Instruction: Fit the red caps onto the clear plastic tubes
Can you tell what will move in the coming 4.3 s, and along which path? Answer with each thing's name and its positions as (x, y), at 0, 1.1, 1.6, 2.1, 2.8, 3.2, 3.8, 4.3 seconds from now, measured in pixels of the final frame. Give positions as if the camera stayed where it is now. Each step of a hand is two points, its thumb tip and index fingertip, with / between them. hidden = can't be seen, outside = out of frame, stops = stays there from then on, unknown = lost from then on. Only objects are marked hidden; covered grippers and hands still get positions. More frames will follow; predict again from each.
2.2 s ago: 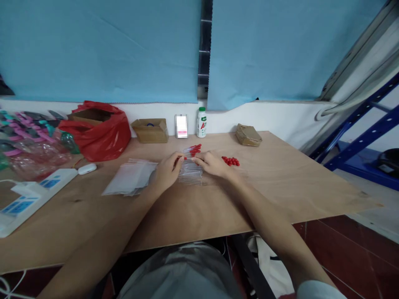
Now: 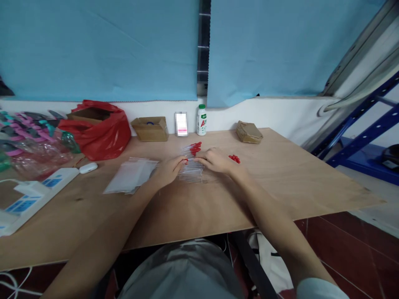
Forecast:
red cap: (186, 160) (177, 154) (176, 157) (181, 162) (181, 165) (181, 165) (173, 163) hidden
left hand: (186, 161)/(188, 165) (180, 155)/(180, 154) (184, 158)/(180, 158) (181, 156)/(179, 168) (189, 161)/(182, 171) (190, 163)/(182, 172) (181, 156)/(177, 171) (178, 158)/(180, 166)
right hand: (194, 160)/(199, 164) (206, 144)/(203, 145) (198, 163)/(194, 161) (195, 165)/(194, 165) (195, 157)/(198, 159) (189, 166)/(189, 164) (206, 154)/(207, 152) (203, 159)/(205, 156)

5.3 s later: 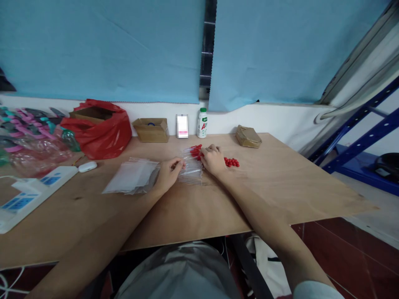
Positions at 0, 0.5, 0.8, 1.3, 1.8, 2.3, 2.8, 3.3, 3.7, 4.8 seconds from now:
clear plastic tube: hidden (189, 159) (189, 162) (193, 163) (219, 130) (181, 152) (189, 166) (190, 168) stops
red cap: (201, 154) (195, 157) (193, 160) (190, 164) (189, 165) (188, 166) (188, 170) hidden hidden hidden
left hand: (182, 162)/(185, 167) (187, 163)/(189, 162) (187, 166)/(187, 166) (187, 166)/(186, 171) (164, 154)/(167, 161) (185, 159)/(188, 163) (188, 169)/(190, 173) (186, 170)/(191, 173) (187, 171)/(192, 172) (188, 172)/(193, 175)
right hand: (202, 156)/(200, 155) (195, 159)/(190, 158) (192, 163)/(189, 161) (196, 163)/(198, 164) (231, 136)/(228, 138) (186, 172)/(192, 168) (190, 161)/(190, 159) (188, 162)/(190, 174) (191, 160)/(194, 172) (188, 167)/(195, 177)

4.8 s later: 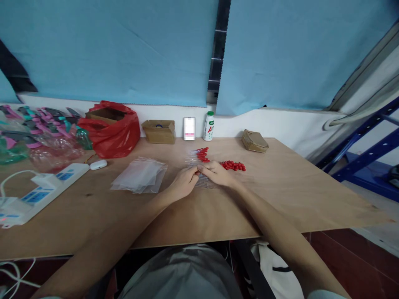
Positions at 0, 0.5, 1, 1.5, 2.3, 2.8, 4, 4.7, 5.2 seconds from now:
clear plastic tube: (200, 170) (200, 171) (201, 170) (200, 169) (203, 169) (199, 171) (204, 169) (212, 162) (260, 140)
left hand: (196, 174)/(200, 176) (197, 174)/(200, 179) (197, 175)/(197, 180) (194, 173)/(198, 176) (201, 172)/(198, 179) (197, 176)/(197, 179) (200, 174)/(201, 178) (200, 174)/(196, 181) (171, 152)/(174, 158)
right hand: (197, 168)/(202, 179) (198, 170)/(202, 179) (197, 172)/(203, 178) (197, 169)/(208, 175) (200, 170)/(205, 178) (196, 173)/(203, 181) (202, 168)/(210, 177) (203, 159)/(213, 174) (256, 129)/(249, 142)

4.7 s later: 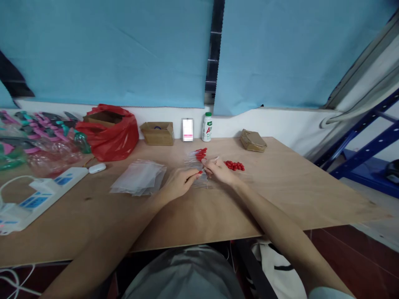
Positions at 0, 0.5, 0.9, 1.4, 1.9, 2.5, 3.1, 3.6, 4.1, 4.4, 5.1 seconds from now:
clear plastic tube: (211, 163) (257, 140) (213, 154) (198, 166) (196, 168) (192, 170) hidden hidden hidden hidden hidden
red cap: (200, 173) (194, 170) (190, 169) (180, 164) (186, 169) (193, 169) hidden hidden hidden hidden hidden
left hand: (199, 175)/(196, 182) (170, 154)/(173, 159) (192, 170)/(192, 170) (184, 166)/(183, 165) (187, 167)/(185, 168) (190, 169)/(189, 169) (188, 168)/(189, 169) stops
right hand: (202, 160)/(211, 174) (254, 129)/(247, 142) (211, 155)/(210, 152) (201, 168)/(199, 167) (199, 169)/(197, 170) (193, 172)/(191, 170) (219, 157)/(219, 155) (212, 165)/(214, 165) (210, 162)/(208, 159) (206, 164)/(206, 164) (208, 161)/(206, 163)

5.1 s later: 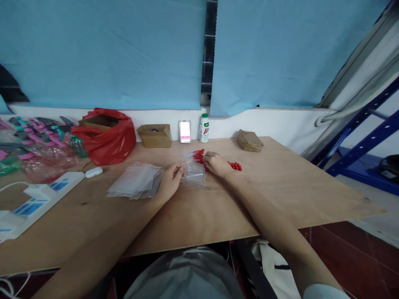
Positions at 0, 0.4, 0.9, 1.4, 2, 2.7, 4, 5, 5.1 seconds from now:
red cap: hidden (199, 160) (192, 164) (192, 172) hidden hidden (195, 175) (193, 170) (193, 170)
clear plastic tube: hidden (185, 163) (186, 167) (189, 171) hidden hidden hidden (186, 174) (187, 173)
left hand: (183, 168)/(185, 170) (181, 167)/(181, 164) (187, 170)/(190, 170) (190, 174)/(191, 178) (190, 173)/(191, 177) (189, 174)/(188, 176) (189, 177)/(190, 178) (189, 173)/(188, 174) (189, 173)/(188, 174)
right hand: (206, 162)/(204, 164) (202, 161)/(197, 161) (198, 167)/(192, 165) (194, 174)/(193, 175) (194, 172)/(193, 175) (193, 174)/(193, 172) (195, 177)/(197, 178) (192, 173)/(193, 172) (193, 172)/(193, 172)

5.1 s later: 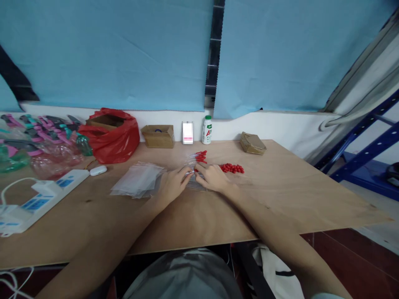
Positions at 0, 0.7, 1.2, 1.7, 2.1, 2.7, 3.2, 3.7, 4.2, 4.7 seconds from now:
right hand: (195, 173)/(196, 173) (197, 179)/(196, 179) (196, 178)/(195, 178) (195, 176)/(195, 175) (194, 179)/(195, 177) (196, 180)/(196, 180) stops

